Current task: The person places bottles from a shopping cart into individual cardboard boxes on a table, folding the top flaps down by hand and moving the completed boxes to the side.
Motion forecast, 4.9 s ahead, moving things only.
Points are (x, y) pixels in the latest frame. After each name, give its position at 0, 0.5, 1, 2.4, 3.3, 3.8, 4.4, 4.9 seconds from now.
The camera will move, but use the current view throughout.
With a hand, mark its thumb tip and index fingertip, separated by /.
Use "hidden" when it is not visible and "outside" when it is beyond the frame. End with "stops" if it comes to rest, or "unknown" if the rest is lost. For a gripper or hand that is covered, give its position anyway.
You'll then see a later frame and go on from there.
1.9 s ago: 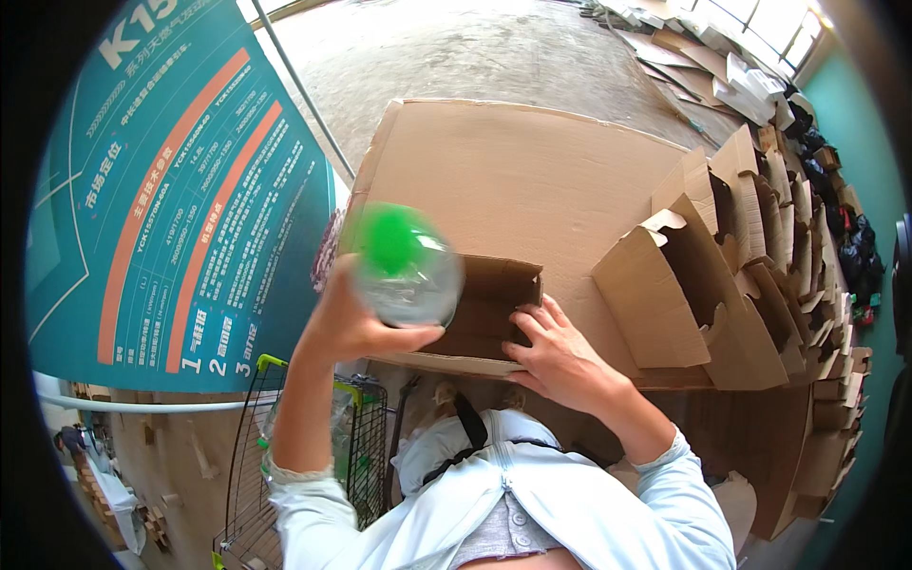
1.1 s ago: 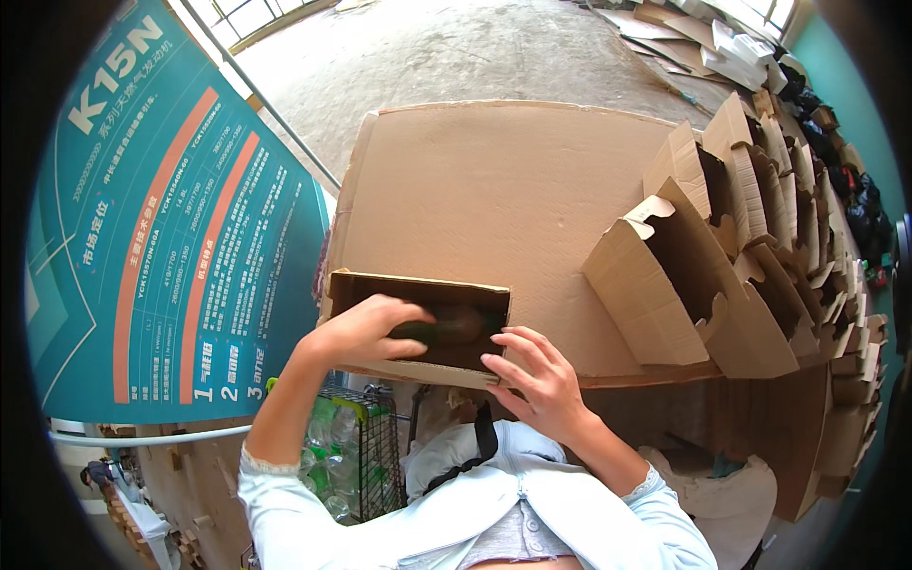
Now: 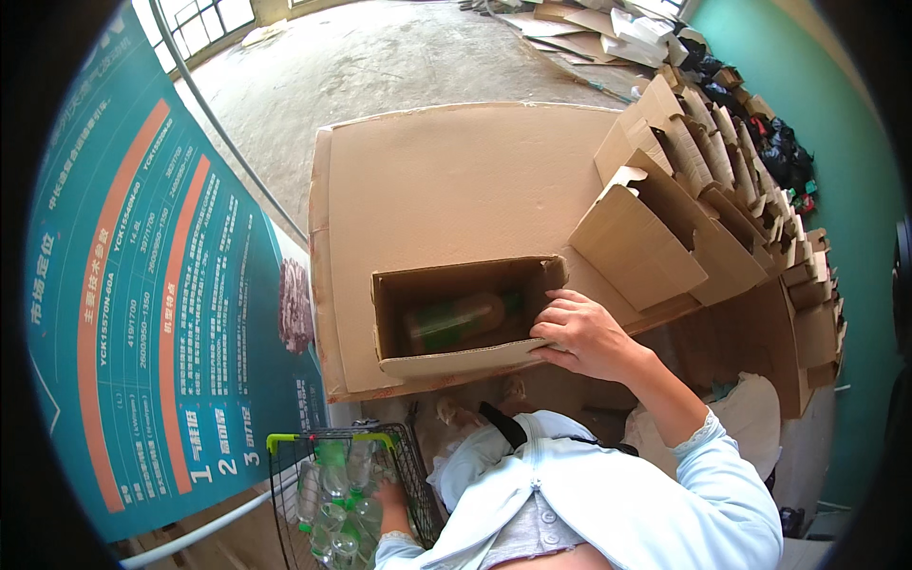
brown cardboard box: (467, 316) (470, 315) (459, 319) (451, 318) (460, 321) (459, 318) (433, 290) (419, 280)
clear plastic bottle with green cap: hidden (365, 489) (331, 484) (485, 308) (461, 322) hidden hidden hidden
left hand: (401, 486)/(399, 481) (410, 508)/(378, 478) (344, 510)/(332, 508) (474, 335)/(459, 326) (424, 371)/(406, 350) (425, 378)/(413, 307) (462, 372)/(425, 313) (461, 359)/(410, 309)
right hand: (535, 353)/(538, 337) (536, 354)/(541, 335) (528, 360)/(532, 349) (536, 371)/(544, 327) (533, 357)/(525, 339) (509, 369)/(497, 301) (490, 271)/(474, 206) (449, 377)/(460, 288)

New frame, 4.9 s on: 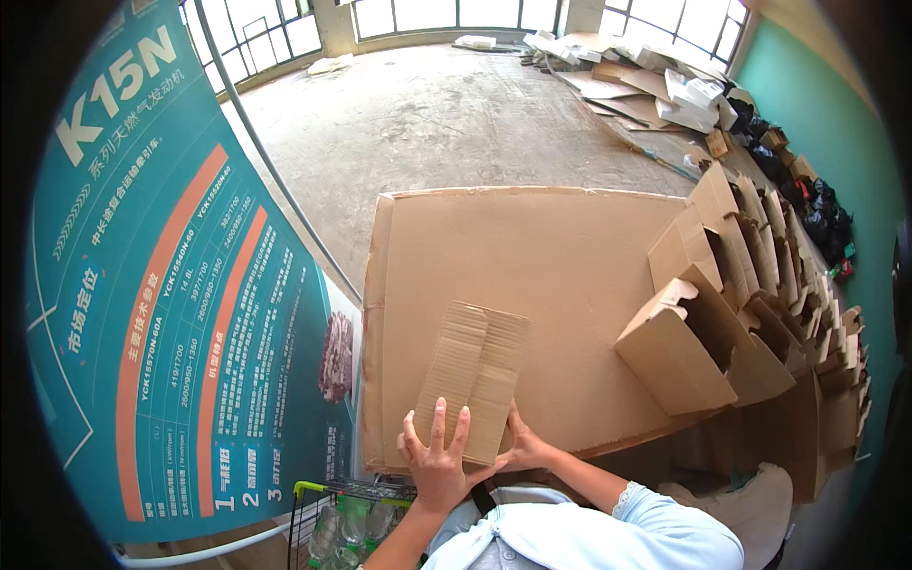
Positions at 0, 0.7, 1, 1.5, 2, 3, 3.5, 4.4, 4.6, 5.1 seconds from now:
brown cardboard box: (473, 379) (418, 203) (419, 212) (408, 210) stops
brown cardboard box: (681, 346) (681, 346) (681, 346) (680, 343) (568, 405) (534, 415) (530, 422) (518, 423) (520, 426) (522, 414)
clear plastic bottle with green cap: hidden hidden hidden hidden hidden (365, 501) (316, 504) (506, 401) (516, 411) (511, 403)
left hand: (501, 458)/(462, 410) (446, 227)/(406, 199) (429, 238)/(400, 203) (664, 365)/(682, 348) (556, 455)/(557, 456) (391, 500)/(381, 489) (324, 509)/(295, 493) (507, 411)/(511, 401) (515, 430)/(515, 415) outside
right hand: (486, 465)/(509, 384) (526, 429)/(530, 392) (630, 441)/(642, 414) (701, 401)/(720, 354) (638, 433)/(641, 426) (610, 467)/(614, 465) (612, 463)/(610, 461) (594, 460)/(590, 454) (597, 460)/(590, 453) (612, 443)/(607, 441)

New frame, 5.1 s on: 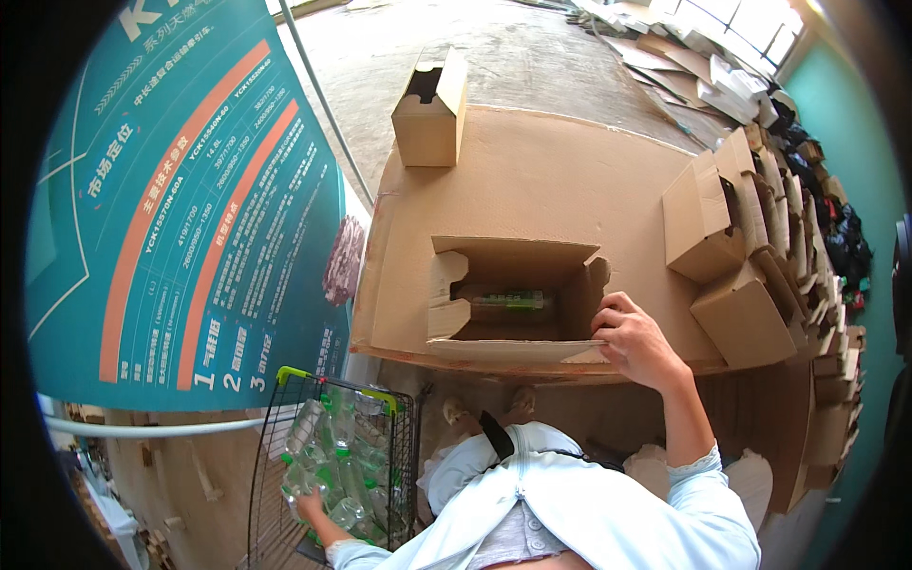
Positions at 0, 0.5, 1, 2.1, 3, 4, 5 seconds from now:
brown cardboard box: (516, 296) (518, 302) (523, 298) (530, 296) (509, 306) (535, 189) (510, 107)
clear plastic bottle with green cap: (301, 484) (301, 481) (283, 474) (531, 327) hidden hidden hidden
left hand: (311, 482)/(288, 484) (296, 479)/(298, 487) (264, 478)/(264, 463) (518, 315)/(508, 279) (457, 362)/(476, 291) (545, 258)/(537, 208) (521, 175)/(510, 128)
right hand: (604, 349)/(599, 344) (607, 349)/(602, 344) (601, 351)/(597, 346) (587, 348)/(611, 296) (555, 359)/(551, 296) (570, 186)/(571, 144) (698, 225)/(728, 201)

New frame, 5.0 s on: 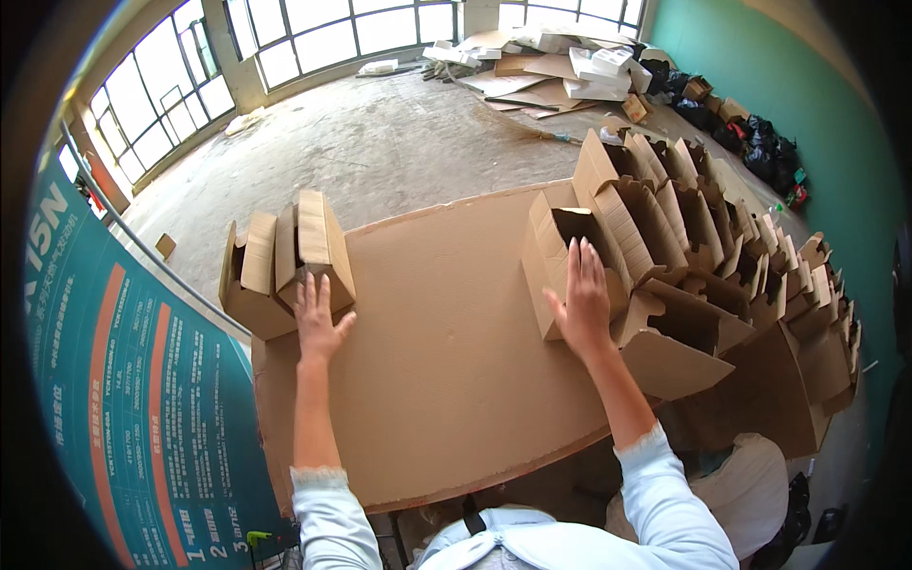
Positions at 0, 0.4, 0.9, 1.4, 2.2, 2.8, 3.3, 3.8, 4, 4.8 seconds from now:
brown cardboard box: (570, 264) (510, 292) (371, 453) (382, 456) (376, 446) (354, 461) (360, 449) (373, 443) (373, 443) (363, 448)
clear plastic bottle with green cap: hidden hidden outside outside (317, 447) (380, 445) (355, 463) stops
left hand: (357, 318)/(329, 277) (292, 494)/(280, 479) outside outside (334, 486)/(317, 433) (358, 449)/(366, 436) (259, 543)/(256, 536) outside (353, 563)/(326, 566) (346, 538)/(345, 542)
right hand: (553, 292)/(579, 248) (506, 330)/(521, 324) (397, 508)/(397, 496) (404, 519)/(403, 507) (400, 499)/(407, 489) (397, 505)/(405, 501) (400, 495)/(412, 492) (409, 491)/(415, 485) (408, 491)/(414, 485) (406, 500)/(411, 494)

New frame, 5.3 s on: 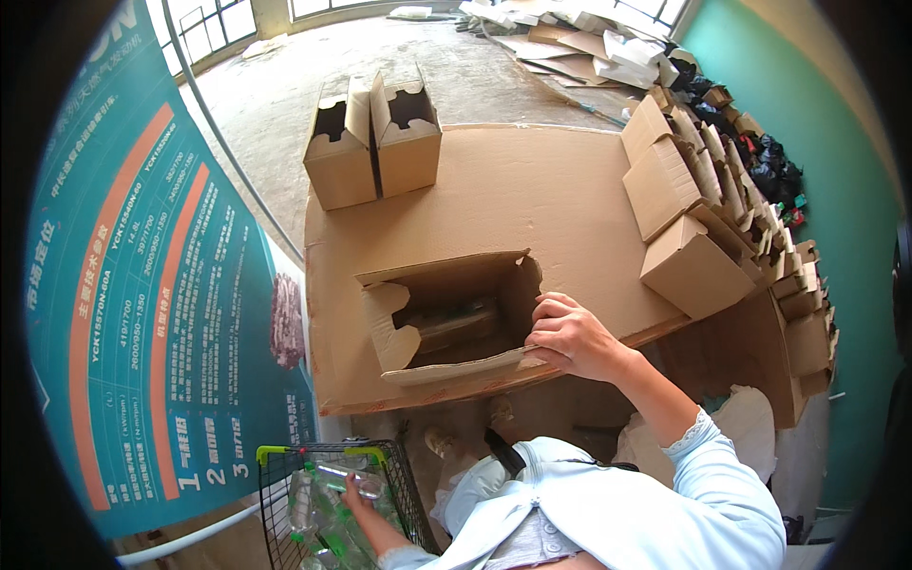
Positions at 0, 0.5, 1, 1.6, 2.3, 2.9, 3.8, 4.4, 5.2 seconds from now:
brown cardboard box: (450, 318) (452, 319) (473, 318) (464, 320) (453, 304) (440, 323) (505, 235) (461, 124) (465, 127)
brown cardboard box: (698, 265) (698, 265) (698, 265) (698, 265) (698, 265) (698, 265) (698, 265) (698, 265) (643, 277)
clear plastic bottle with green cap: (346, 480) (224, 424) (459, 338) (450, 317) (450, 317) hidden hidden hidden hidden
left hand: (349, 476)/(349, 479) (235, 468)/(198, 369) (455, 368)/(458, 326) (413, 353)/(390, 357) (414, 252)/(400, 249) (412, 378)/(418, 302) (525, 312)/(510, 260) (487, 144)/(455, 119) (363, 342)/(345, 326)
right hand: (528, 356)/(535, 348) (518, 358)/(522, 352) (519, 362)/(528, 355) (515, 340)/(515, 311) (501, 319)/(508, 272) (477, 352)/(483, 285) (531, 239)/(510, 199) (718, 311)/(734, 266) (669, 308)/(665, 299)

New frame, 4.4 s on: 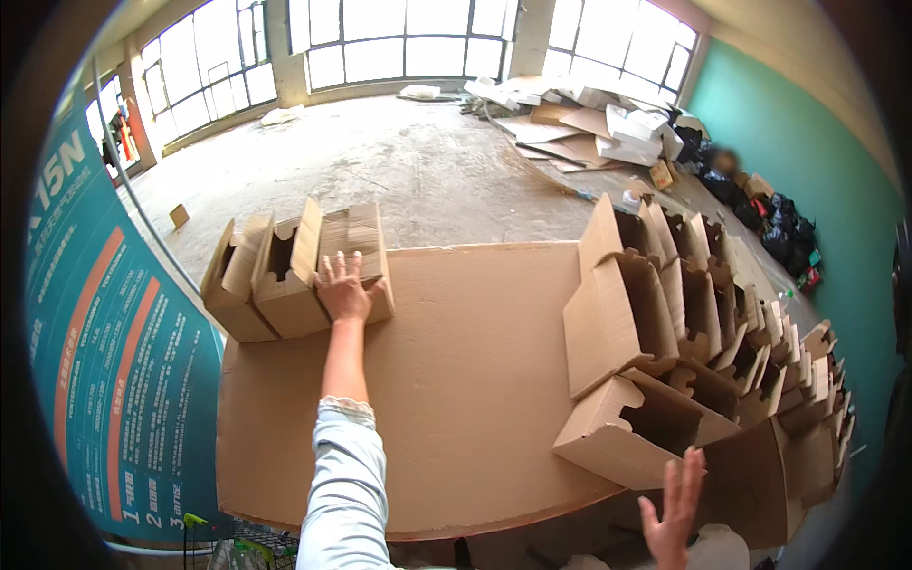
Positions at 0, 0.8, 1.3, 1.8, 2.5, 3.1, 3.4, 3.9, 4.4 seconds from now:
brown cardboard box: (644, 430) (524, 468) (275, 500) (297, 488) (284, 492) (262, 503) (264, 495) stops
clear plastic bottle with green cap: hidden hidden outside (256, 568) (131, 495) (321, 480) (299, 484) stops
left hand: (388, 282)/(356, 254) (239, 471)/(230, 454) outside outside (120, 521)/(99, 460) (324, 479)/(333, 472) (260, 506)/(259, 484) outside outside
right hand: (641, 503)/(668, 457) (550, 509)/(548, 497) (305, 544)/(311, 537) (354, 525)/(338, 498) (335, 538)/(344, 526) (314, 545)/(323, 545) (315, 541)/(328, 540) (320, 536)/(334, 536) (322, 537)/(336, 536)

